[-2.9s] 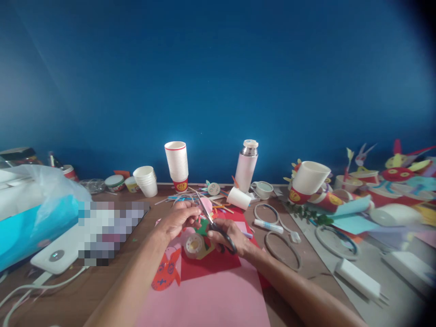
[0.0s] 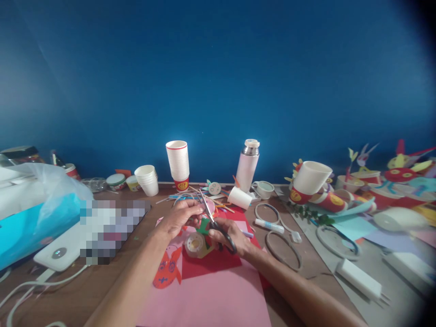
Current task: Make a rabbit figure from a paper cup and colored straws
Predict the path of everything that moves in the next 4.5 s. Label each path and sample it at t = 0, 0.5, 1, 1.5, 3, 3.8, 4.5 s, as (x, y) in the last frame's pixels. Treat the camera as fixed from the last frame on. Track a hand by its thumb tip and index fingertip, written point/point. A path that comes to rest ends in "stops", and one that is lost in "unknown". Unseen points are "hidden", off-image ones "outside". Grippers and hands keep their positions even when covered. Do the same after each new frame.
black-handled scissors: (215, 224) (215, 224) (214, 226) (215, 227) (214, 228) (214, 227) (246, 214)
pink paper scrap with holes: (209, 206) (210, 207) (210, 209) (209, 211) hidden hidden (226, 259)
right hand: (210, 233)/(213, 236) (210, 234)/(214, 237) (210, 236)/(213, 239) (209, 238)/(213, 239) (208, 242)/(212, 240) (209, 240)/(212, 239) (231, 218)/(231, 204)

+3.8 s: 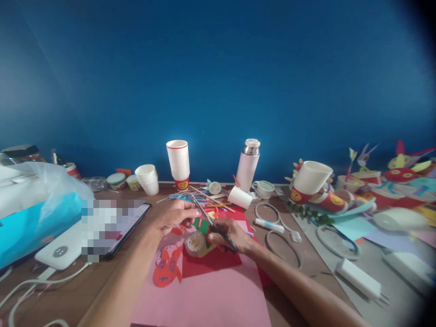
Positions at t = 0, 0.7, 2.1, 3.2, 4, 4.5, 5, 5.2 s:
black-handled scissors: (214, 226) (247, 214) (297, 241) stops
small pink paper cutout: (200, 211) (198, 207) (198, 205) (213, 213) stops
left hand: (202, 212)/(199, 218) (202, 206)/(199, 215) (202, 200)/(204, 201) (216, 210)/(213, 213) (221, 212)/(217, 218) (216, 211)/(215, 220) stops
right hand: (208, 239)/(212, 239) (231, 217)/(231, 204) (246, 238)/(241, 232) (232, 219)/(229, 225) (220, 218)/(222, 222) (241, 200)/(239, 202) (244, 206)/(242, 207) (243, 206)/(241, 208)

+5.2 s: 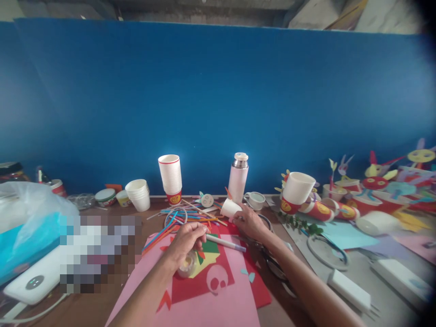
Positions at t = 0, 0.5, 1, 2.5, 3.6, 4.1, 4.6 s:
white paper cup with straws and rabbit face: (231, 210) (229, 206) (211, 218) (195, 246) (188, 249) (168, 257) (174, 285)
left hand: (208, 227)/(206, 238) (204, 222)/(203, 230) (189, 205)/(193, 207) (199, 209)/(201, 213) (195, 213)/(195, 222) (185, 220)/(182, 231) (196, 242)/(194, 253)
right hand: (235, 220)/(233, 221) (232, 216)/(230, 218) (214, 233)/(210, 234) (203, 260)/(197, 263) (219, 237)/(227, 244) (224, 248)/(222, 252) (231, 231)/(231, 237)

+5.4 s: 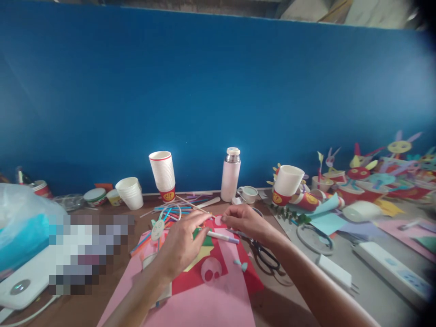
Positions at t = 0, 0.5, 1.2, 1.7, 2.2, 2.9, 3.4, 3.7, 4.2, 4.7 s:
white glue stick: hidden hidden (246, 214) (220, 216) (216, 221) stops
small pink paper cutout: (218, 220) (214, 224) (203, 218) (199, 213) (197, 211) (200, 213) (203, 212) stops
left hand: (207, 225)/(215, 214) (210, 226)/(217, 225) (203, 214)/(205, 218) (200, 212)/(203, 214) (197, 211)/(202, 208) (200, 213)/(204, 209) (198, 220)/(209, 210) (195, 222)/(209, 215) (196, 225)/(213, 216) (198, 225)/(213, 211)
right hand: (223, 218)/(226, 225) (218, 222)/(218, 233) (243, 213)/(243, 214) (219, 214)/(212, 212) (217, 217)/(208, 221) (210, 224)/(208, 228) (212, 220)/(213, 229) (212, 224)/(211, 229) (215, 226)/(216, 225) (217, 224)/(218, 225)

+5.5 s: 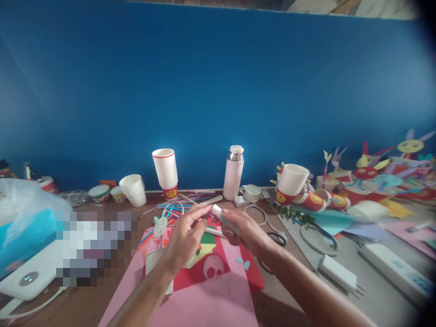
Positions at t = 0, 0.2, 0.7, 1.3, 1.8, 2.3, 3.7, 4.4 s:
white glue stick: (222, 216) (222, 217) (219, 219) (222, 217) (215, 218) hidden (221, 212) (240, 201)
left hand: (206, 219)/(217, 207) (211, 217)/(218, 207) (207, 212)/(213, 211) (199, 206)/(203, 205) (203, 208)/(207, 207) (205, 210)/(210, 207) (206, 215)/(212, 212) (203, 210)/(206, 212)
right hand: (223, 209)/(220, 223) (221, 210)/(220, 227) (218, 212)/(226, 235) (222, 208)/(224, 227) (214, 218)/(215, 227) unknown

